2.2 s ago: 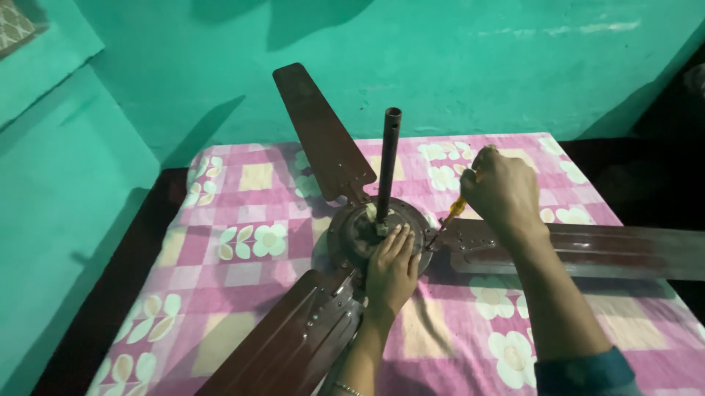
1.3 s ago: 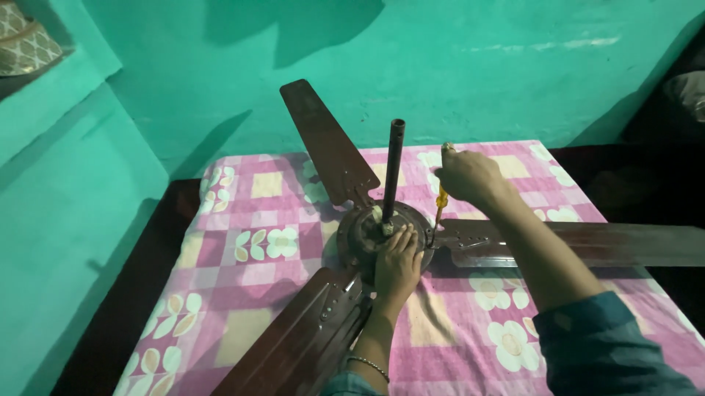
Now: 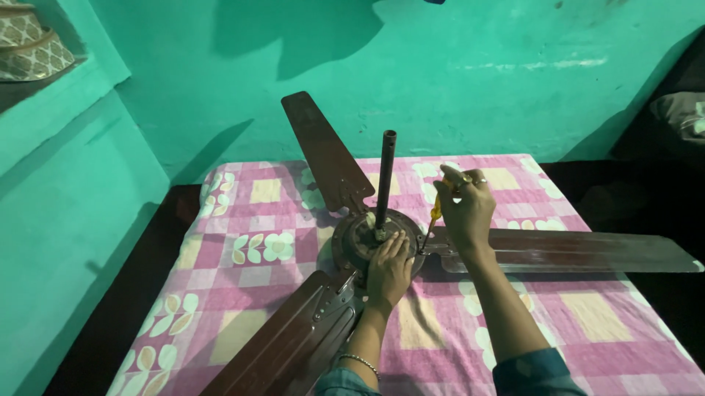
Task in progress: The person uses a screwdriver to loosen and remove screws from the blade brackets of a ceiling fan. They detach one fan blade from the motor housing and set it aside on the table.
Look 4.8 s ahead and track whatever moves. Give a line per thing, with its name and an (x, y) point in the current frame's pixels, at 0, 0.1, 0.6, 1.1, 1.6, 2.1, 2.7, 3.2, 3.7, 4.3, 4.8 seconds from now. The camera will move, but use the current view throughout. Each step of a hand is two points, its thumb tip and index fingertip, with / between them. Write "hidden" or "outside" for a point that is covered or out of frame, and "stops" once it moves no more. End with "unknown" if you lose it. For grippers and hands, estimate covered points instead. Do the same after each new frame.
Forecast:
yellow-handled screwdriver: (436, 210) (438, 209) (426, 247) (453, 215) (449, 216) (446, 216) (444, 212) (443, 215) (440, 211) (437, 210) (435, 208)
left hand: (412, 258)/(407, 238) (412, 258)/(406, 238) (410, 260)/(407, 238) (413, 260)/(407, 240) (413, 258)/(406, 239) (413, 258)/(408, 240) (412, 258)/(406, 239) (412, 257)/(406, 240) (412, 258)/(407, 236) (446, 206)/(439, 201) (438, 201)/(435, 197)
right hand: (437, 182)/(443, 166) (440, 181)/(449, 167) (424, 228)/(436, 207) (454, 201)/(481, 179) (447, 203)/(472, 178) (442, 204)/(467, 179) (446, 190)/(466, 175) (445, 190)/(464, 175) (443, 187)/(454, 173) (445, 187)/(446, 172) (442, 181)/(446, 168)

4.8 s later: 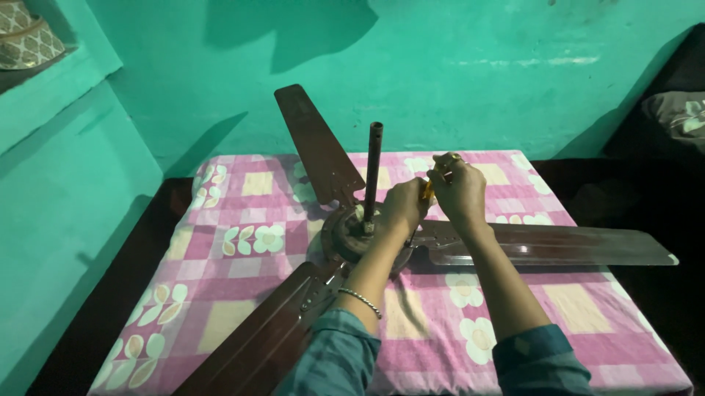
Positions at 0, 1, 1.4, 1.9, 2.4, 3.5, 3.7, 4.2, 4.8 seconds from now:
yellow-handled screwdriver: (425, 198) (434, 197) (441, 202) (443, 202) (449, 202) (427, 199) (427, 198) (434, 200) (433, 205)
left hand: (429, 192)/(426, 188) (441, 196)/(440, 190) (412, 246)/(381, 209) (404, 236)/(358, 214) (402, 237)/(358, 216) (403, 240)/(360, 218) stops
right hand: (432, 172)/(435, 159) (437, 179)/(451, 160) (451, 186)/(458, 168) (461, 186)/(469, 170) (467, 184)/(475, 169) (428, 185)/(430, 168) (429, 183)/(429, 170) (448, 189)/(456, 189) (437, 202)/(437, 193)

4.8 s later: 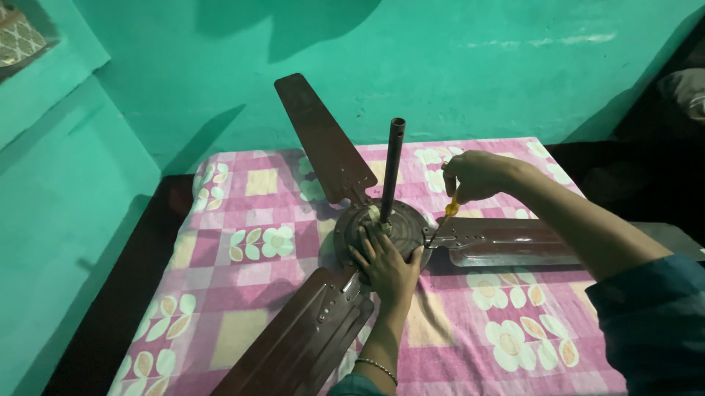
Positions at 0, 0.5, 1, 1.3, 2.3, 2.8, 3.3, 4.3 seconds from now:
left hand: (421, 248)/(373, 225) (421, 250)/(373, 224) (421, 247)/(373, 225) (420, 247)/(373, 224) (453, 229)/(435, 195) (456, 204)/(452, 200) (447, 198)/(440, 206) (451, 196)/(446, 195)
right hand: (456, 205)/(456, 194) (474, 203)/(459, 198) (483, 199)/(466, 198) (487, 199)/(467, 201) (463, 204)/(471, 198) (460, 186)/(451, 162) (455, 184)/(455, 156) (448, 180)/(451, 154)

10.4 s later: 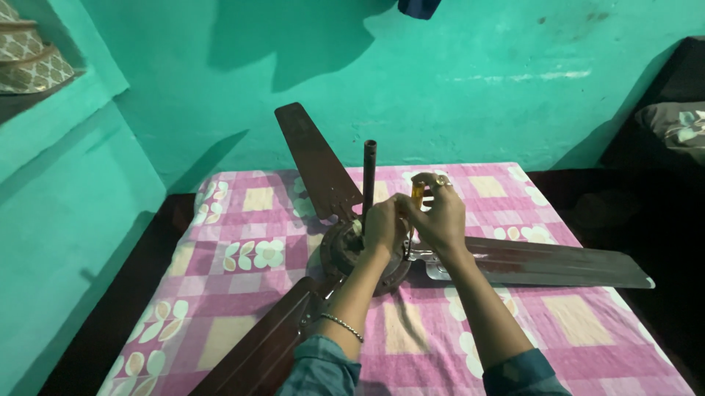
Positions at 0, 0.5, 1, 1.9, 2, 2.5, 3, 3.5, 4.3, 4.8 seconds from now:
right hand: (406, 198)/(418, 183) (411, 195)/(426, 184) (416, 194)/(415, 176) (416, 194)/(417, 184) (417, 196)/(423, 172) (420, 193)/(424, 178) (423, 191)/(432, 171) (421, 189)/(427, 170) (416, 189)/(418, 175) (416, 189)/(416, 175)

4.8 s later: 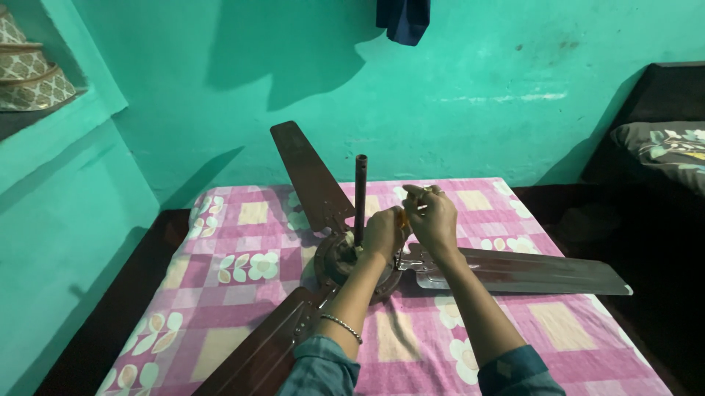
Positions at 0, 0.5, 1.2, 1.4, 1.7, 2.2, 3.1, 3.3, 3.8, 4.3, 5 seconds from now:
yellow-handled screwdriver: (404, 223) (404, 223) (374, 248) (371, 251) (377, 255) (379, 256) (375, 255) (391, 250) (399, 235) (398, 234) (384, 231)
brown metal fan blade: (515, 272) (515, 272) (515, 272) (515, 272) (515, 272) (515, 272) (541, 251) (515, 245) (478, 260) (483, 274) (494, 289)
left hand: (409, 221)/(404, 221) (411, 220)/(406, 216) (386, 248)/(382, 242) (381, 251)/(374, 241) (385, 255)/(379, 246) (387, 255)/(381, 246) (381, 258)/(379, 249) (399, 252)/(395, 242) (407, 235)/(404, 225) (407, 237)/(404, 231) (351, 238)/(327, 219)
right hand: (408, 200)/(408, 186) (408, 206)/(408, 195) (402, 307)/(407, 303) (408, 302)/(408, 299) (414, 237)/(409, 231) (415, 237)/(408, 234) (497, 202)/(521, 198) (495, 194)/(517, 200) (478, 219)/(488, 218) (440, 245)/(450, 225) (385, 243)/(391, 234)

